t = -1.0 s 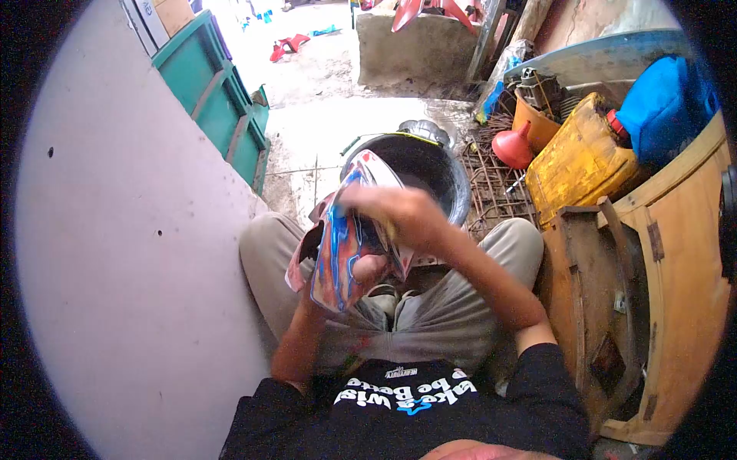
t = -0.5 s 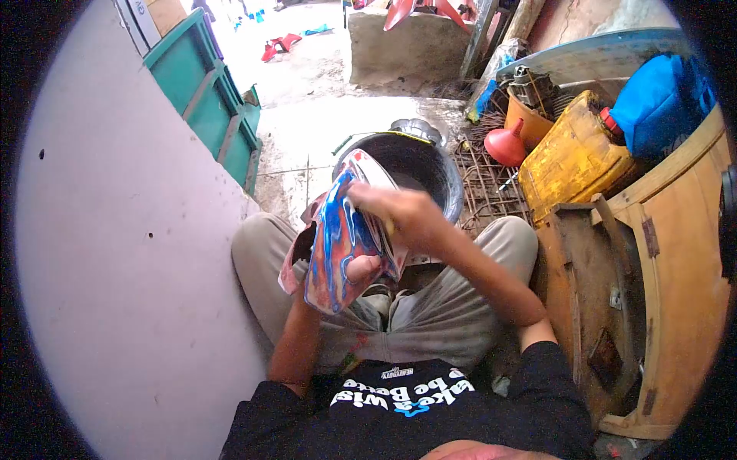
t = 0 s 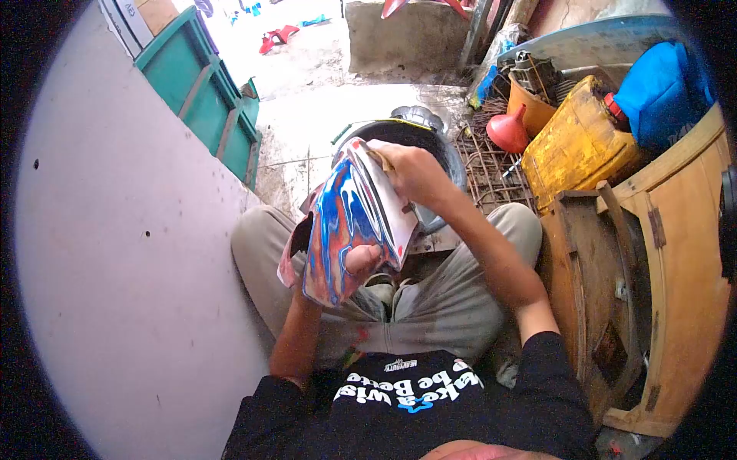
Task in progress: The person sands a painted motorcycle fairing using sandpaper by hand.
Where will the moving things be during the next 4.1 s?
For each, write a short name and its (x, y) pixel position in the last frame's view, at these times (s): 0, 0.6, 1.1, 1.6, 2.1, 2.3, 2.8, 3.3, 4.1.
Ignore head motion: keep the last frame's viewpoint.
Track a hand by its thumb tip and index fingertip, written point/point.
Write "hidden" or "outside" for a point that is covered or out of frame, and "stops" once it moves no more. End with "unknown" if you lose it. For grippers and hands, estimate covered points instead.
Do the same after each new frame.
yellowish sandpaper: (383, 162) (387, 159) (364, 185) (381, 191) (385, 186) (363, 236) (374, 178) (362, 220) (380, 195)
right hand: (373, 176)/(356, 152) (378, 167)/(358, 151) (366, 183)/(342, 163) (378, 189)/(359, 170) (379, 193)/(364, 173) (367, 218)/(344, 200) (363, 186)/(345, 165) (361, 209)/(340, 186) (377, 190)/(358, 171)

